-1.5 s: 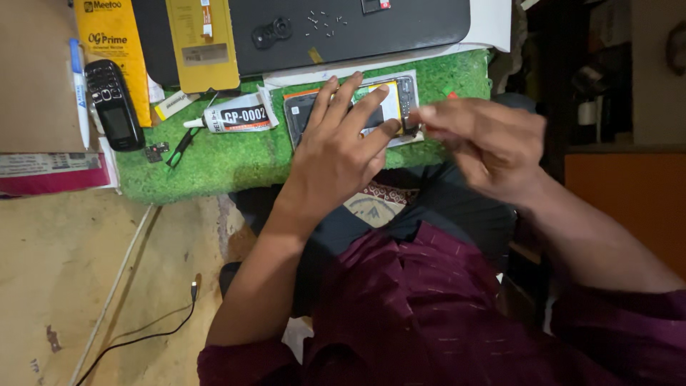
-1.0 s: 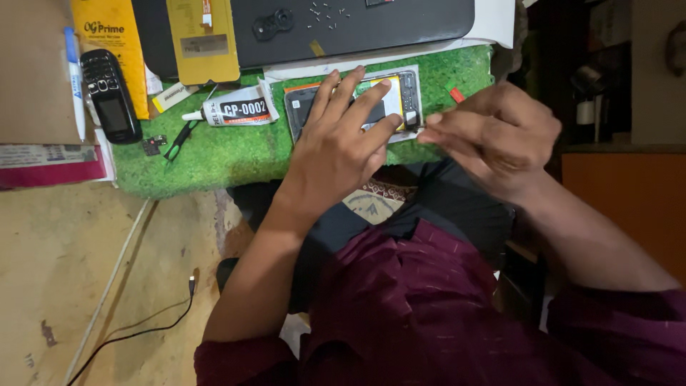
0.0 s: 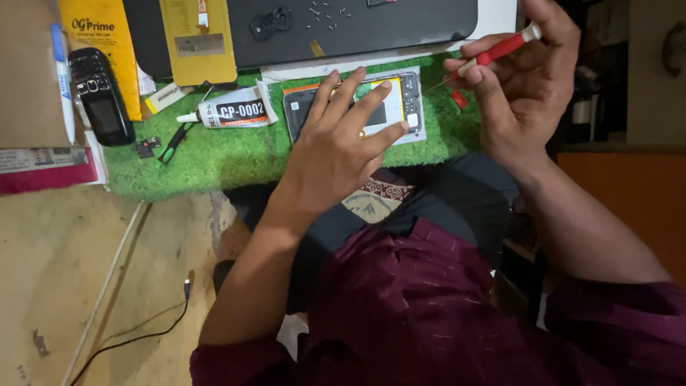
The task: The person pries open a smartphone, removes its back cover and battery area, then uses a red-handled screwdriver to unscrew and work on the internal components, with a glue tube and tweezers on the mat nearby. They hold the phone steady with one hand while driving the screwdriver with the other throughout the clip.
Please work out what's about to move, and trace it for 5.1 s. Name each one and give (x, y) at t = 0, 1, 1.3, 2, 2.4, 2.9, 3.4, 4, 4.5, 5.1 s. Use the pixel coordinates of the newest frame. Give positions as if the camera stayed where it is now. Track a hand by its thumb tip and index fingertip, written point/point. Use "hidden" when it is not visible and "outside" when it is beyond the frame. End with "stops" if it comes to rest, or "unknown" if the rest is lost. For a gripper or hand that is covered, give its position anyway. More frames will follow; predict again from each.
red-handled screwdriver: (491, 55) (472, 50) (468, 47) (377, 2) (356, 14) (348, 17) (445, 22) (480, 67) (463, 75) (447, 80)
CP-0002 glue tube: (233, 110) (233, 110) (233, 110) (233, 110) (233, 110) (233, 110) (227, 114) (221, 119) stops
left hand: (383, 147)/(407, 127) (386, 145)/(401, 112) (384, 144)/(389, 82) (375, 152)/(367, 81) (372, 145)/(363, 109) (349, 134)/(342, 104) (318, 161)/(291, 77) (321, 161)/(292, 92) (326, 160)/(291, 98) (330, 169)/(293, 94)
right hand: (474, 67)/(524, 12) (457, 61)/(503, 7) (452, 55)/(498, 3) (368, 22)/(374, 11) (369, 7)/(376, 3) (367, 18)/(375, 5) (431, 38)/(443, 25) (445, 78)/(461, 63) (431, 74)/(439, 37) (431, 78)/(416, 31)

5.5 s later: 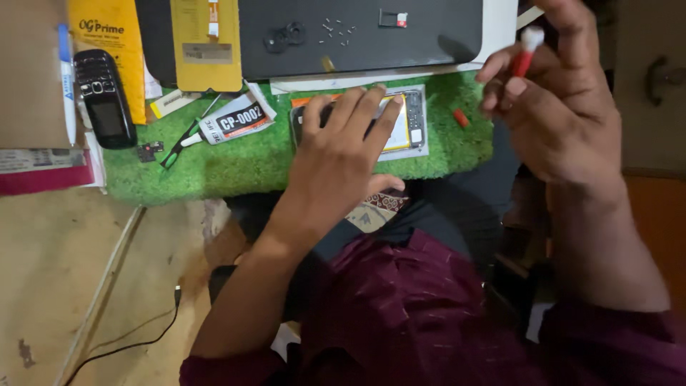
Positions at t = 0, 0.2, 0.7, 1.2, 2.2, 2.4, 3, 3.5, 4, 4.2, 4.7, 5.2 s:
red-handled screwdriver: (521, 64) (508, 70) (482, 66) (472, 70) (471, 69) (471, 69) (471, 69) (462, 72) (444, 66) (470, 57) stops
left hand: (399, 192)/(397, 102) (399, 189)/(406, 89) (399, 188)/(405, 99) (402, 188)/(401, 101) (402, 186)/(401, 101) (403, 186)/(402, 100) (403, 186)/(402, 102) (403, 187)/(402, 101) (409, 185)/(401, 101) (407, 186)/(398, 98) (406, 185)/(397, 97) (405, 186)/(402, 104)
right hand: (515, 86)/(540, 12) (522, 66)/(544, 26) (499, 61)/(528, 39) (479, 69)/(507, 43) (479, 66)/(503, 45) (480, 65)/(505, 43) (479, 65)/(506, 39) (458, 72)/(481, 42) (429, 67)/(444, 28) (460, 54)/(490, 17) (462, 56)/(487, 21) (463, 57)/(488, 26)

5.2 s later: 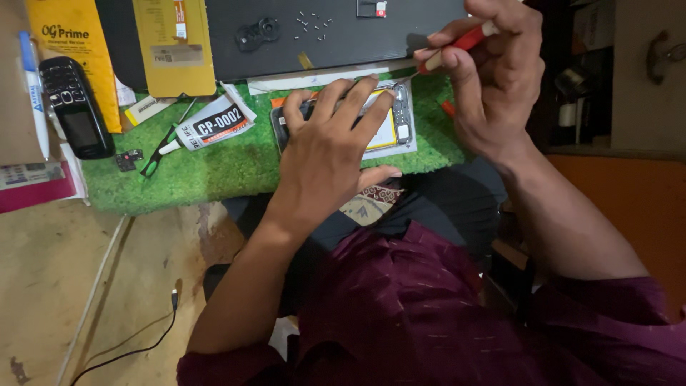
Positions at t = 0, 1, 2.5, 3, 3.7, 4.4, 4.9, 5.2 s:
red-handled screwdriver: (453, 48) (452, 48) (416, 73) (412, 71) (407, 66) (407, 60) (409, 50) (408, 62)
left hand: (396, 181)/(389, 97) (397, 179)/(388, 95) (397, 177)/(386, 94) (399, 180)/(380, 94) (391, 154)/(383, 92) stops
right hand: (450, 45)/(474, 11) (448, 47)/(472, 13) (410, 76)/(413, 48) (400, 77)/(404, 45) (393, 79)/(392, 44) (395, 64)/(391, 35) (409, 58)/(395, 31) (390, 82)/(394, 39)

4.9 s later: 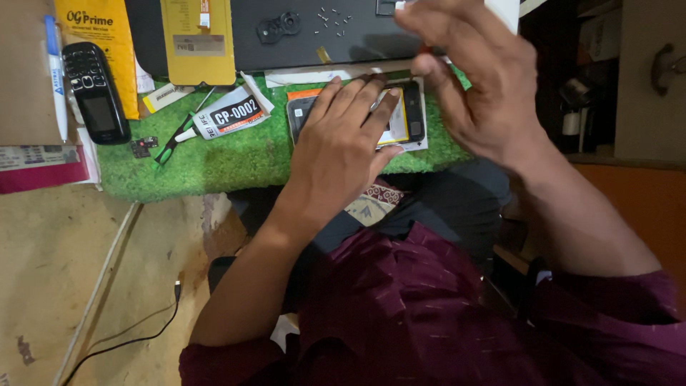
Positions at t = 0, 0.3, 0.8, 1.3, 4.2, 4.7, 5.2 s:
red-handled screwdriver: (423, 49) (422, 60) (421, 59) (424, 66) hidden hidden hidden
left hand: (399, 153)/(394, 90) (400, 153)/(395, 87) (400, 152)/(394, 89) (397, 152)/(393, 88) (401, 155)/(398, 93) (398, 162)/(391, 105) (394, 160)/(392, 109)
right hand: (423, 57)/(411, 29) (404, 80)/(410, 37) (420, 61)/(412, 38) (418, 65)/(413, 41) unknown

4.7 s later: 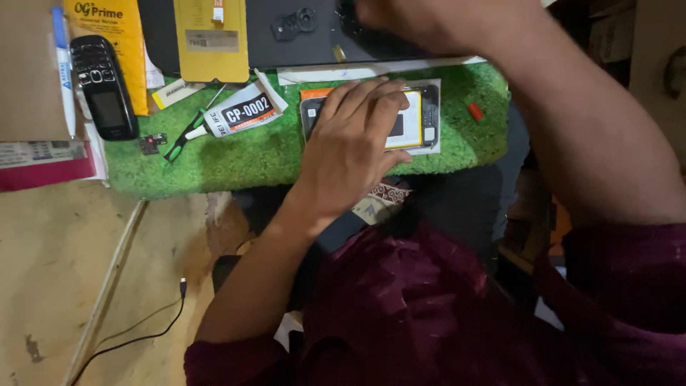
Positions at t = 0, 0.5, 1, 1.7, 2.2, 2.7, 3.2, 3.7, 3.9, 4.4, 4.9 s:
red-handled screwdriver: hidden hidden (442, 108) (472, 98) (516, 72) (519, 70) (485, 78) (474, 82) (479, 79) stops
left hand: (409, 161)/(403, 104) (404, 159)/(404, 108) (405, 158)/(410, 109) (407, 157)/(413, 111) (406, 157)/(420, 111) (405, 157)/(415, 113) stops
right hand: (374, 8)/(393, 4) (463, 5)/(473, 5) (432, 109)/(439, 97) (449, 96)/(448, 90) (526, 69)/(527, 24) (529, 64)/(533, 20) (495, 78)/(523, 39) (481, 87)/(500, 46) (484, 83)/(504, 44) (489, 79)/(510, 39) (487, 75)/(511, 36)

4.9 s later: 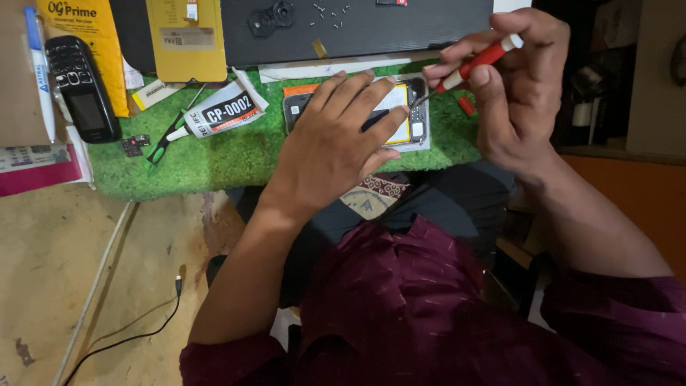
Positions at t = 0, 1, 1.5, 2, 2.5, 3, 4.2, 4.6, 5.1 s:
red-handled screwdriver: (469, 70) (471, 67) (472, 67) (471, 71) (437, 85) (427, 99) (431, 90) (433, 91) outside
left hand: (396, 159)/(404, 110) (396, 159)/(403, 111) (397, 159)/(404, 111) (396, 155)/(404, 110) (397, 154)/(392, 97) (393, 154)/(391, 103) (351, 159)/(346, 98) (342, 160)/(335, 100) (340, 157)/(336, 100)
right hand: (477, 67)/(501, 27) (481, 65)/(505, 24) (481, 64)/(504, 27) (471, 73)/(494, 29) (421, 96)/(431, 67) (422, 105)/(430, 80) (407, 105)/(428, 62) (416, 106)/(428, 77) (434, 25)/outside

